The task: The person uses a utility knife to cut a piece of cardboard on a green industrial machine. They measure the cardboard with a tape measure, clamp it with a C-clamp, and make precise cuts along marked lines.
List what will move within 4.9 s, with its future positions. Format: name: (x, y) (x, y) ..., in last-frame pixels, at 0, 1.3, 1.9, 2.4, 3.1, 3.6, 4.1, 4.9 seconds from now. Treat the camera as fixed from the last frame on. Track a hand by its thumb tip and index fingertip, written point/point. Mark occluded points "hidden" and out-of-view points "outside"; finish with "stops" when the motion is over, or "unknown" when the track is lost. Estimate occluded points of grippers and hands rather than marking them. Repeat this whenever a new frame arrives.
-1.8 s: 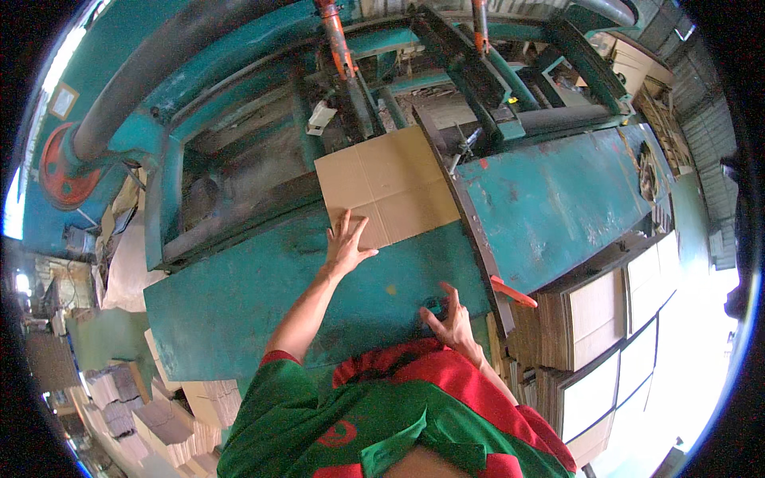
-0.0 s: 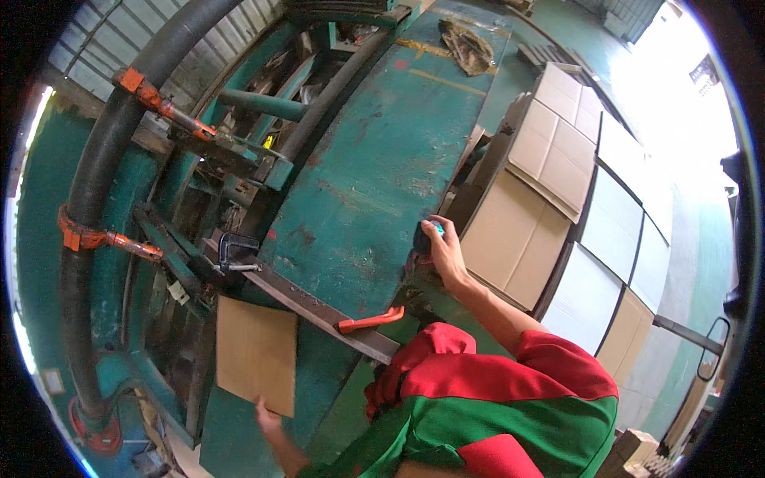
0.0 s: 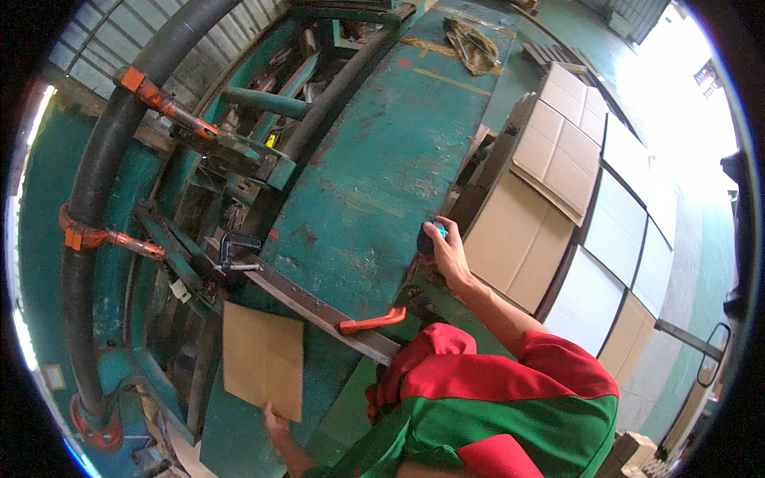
brown creased cardboard sheet: (263, 360) (262, 386) stops
blue and black tape measure: (432, 237) (391, 222) (394, 204) (372, 251) (281, 404) (268, 404) stops
silver hex key: hidden (471, 49) (464, 71) (473, 256) (348, 370) (265, 356) (178, 295) (160, 265)
left hand: (266, 399)/(269, 394) (424, 227)/(419, 208) (429, 213)/(422, 197) (391, 263)/(387, 245) (299, 397)/(279, 397) (280, 401)/(264, 386) (178, 311)/(180, 306) (153, 278)/(152, 267)
right hand: (424, 227)/(432, 220) (466, 69)/(473, 63) (467, 65)/(464, 65) (453, 272)/(455, 264) (350, 389)/(345, 381) (269, 367)/(271, 366) (197, 335)/(197, 330) (235, 367)/(226, 359)

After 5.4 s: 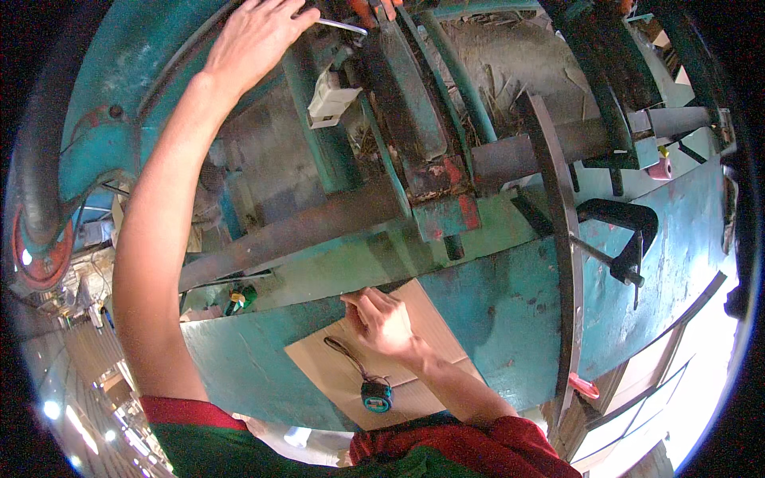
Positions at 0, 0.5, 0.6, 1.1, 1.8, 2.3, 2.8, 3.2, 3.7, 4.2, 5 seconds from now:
silver hex key: (331, 23) hidden hidden hidden hidden hidden (373, 83) (380, 85) (382, 81) (375, 78) (359, 72)
off-white limit switch box: (331, 99) (331, 99) (331, 99) (331, 99) (331, 99) (331, 99) (337, 94) (341, 90) (346, 86) (347, 85) (347, 76)
left hand: (280, 29)/(305, 8) (277, 38)/(299, 21) (277, 37)/(298, 21) (301, 38)/(305, 29) (311, 34)/(308, 31) (308, 37)/(295, 54) (378, 79)/(387, 93) (397, 76)/(386, 90) (351, 103)/(335, 68) (340, 97)/(327, 67) (342, 94)/(331, 67)
right hand: (354, 309)/(347, 299) (354, 310)/(348, 301) (353, 309)/(348, 300) (355, 311)/(347, 300) (356, 308)/(347, 297) (355, 308)/(348, 297) (357, 299)/(351, 288) (393, 149)/(401, 129) (395, 137)/(399, 114) (391, 131)/(393, 109) (361, 118)/(356, 105)

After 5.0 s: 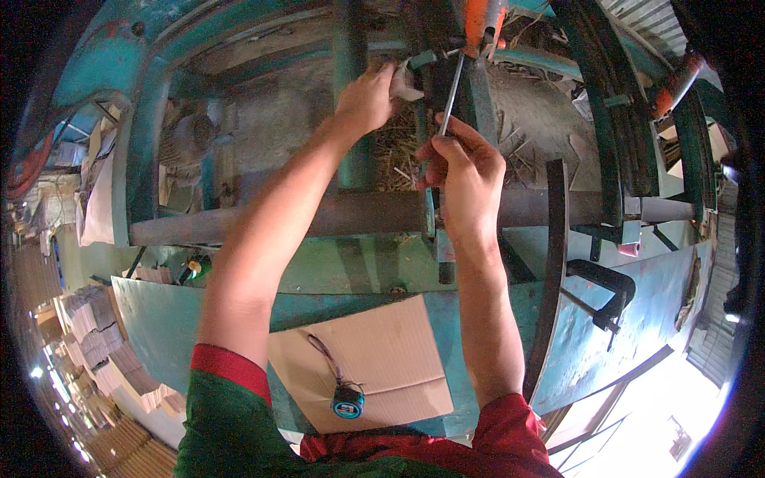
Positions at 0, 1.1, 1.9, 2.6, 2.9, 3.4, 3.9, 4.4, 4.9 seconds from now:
blue and black tape measure: (348, 402) (349, 400) (417, 361) (408, 385) (442, 409) (428, 313) (428, 306) stops
silver hex key: (453, 92) (437, 78) stops
off-white limit switch box: (404, 82) (394, 99) stops
left hand: (389, 97)/(390, 67) (360, 412)/(354, 381) (402, 347)/(411, 328) (400, 367)/(403, 349) (385, 218)/(386, 191) (411, 150)/(399, 139) (415, 149)/(406, 136) (416, 145)/(404, 130) (420, 144)/(407, 132)
right hand: (437, 134)/(430, 119) (370, 394)/(376, 366) (394, 377)/(428, 324) (392, 395)/(407, 349) (419, 408)/(430, 371) (415, 311)/(420, 303) (417, 300)/(422, 296) (424, 284)/(428, 291) (421, 286)/(426, 293)

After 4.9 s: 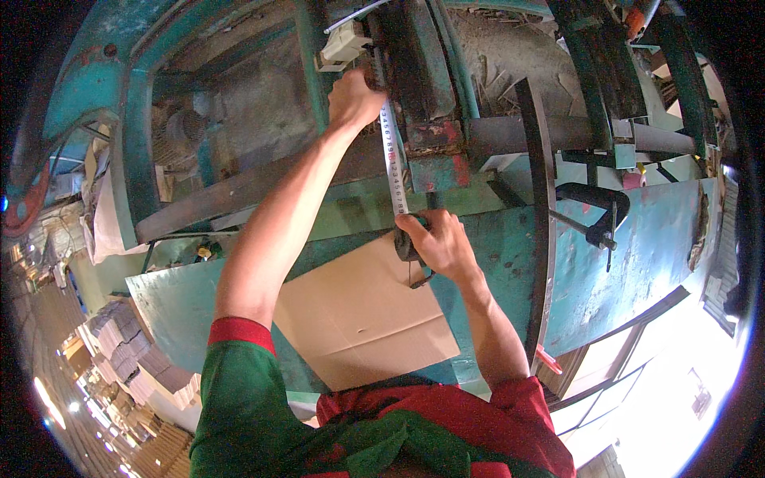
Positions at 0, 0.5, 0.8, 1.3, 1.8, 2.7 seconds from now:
blue and black tape measure: (410, 239) (407, 239) (429, 262) (442, 296) stops
silver hex key: (355, 16) (355, 16) (355, 16) (372, 1) outside outside
left hand: (387, 88)/(374, 80) (384, 90)/(374, 83) (409, 113)/(396, 121) (340, 5)/(322, 13) outside outside
right hand: (402, 220)/(413, 229) (404, 214)/(409, 234) (416, 263)/(445, 219) (427, 304)/(461, 269) (429, 308)/(458, 276) (432, 307)/(458, 276)

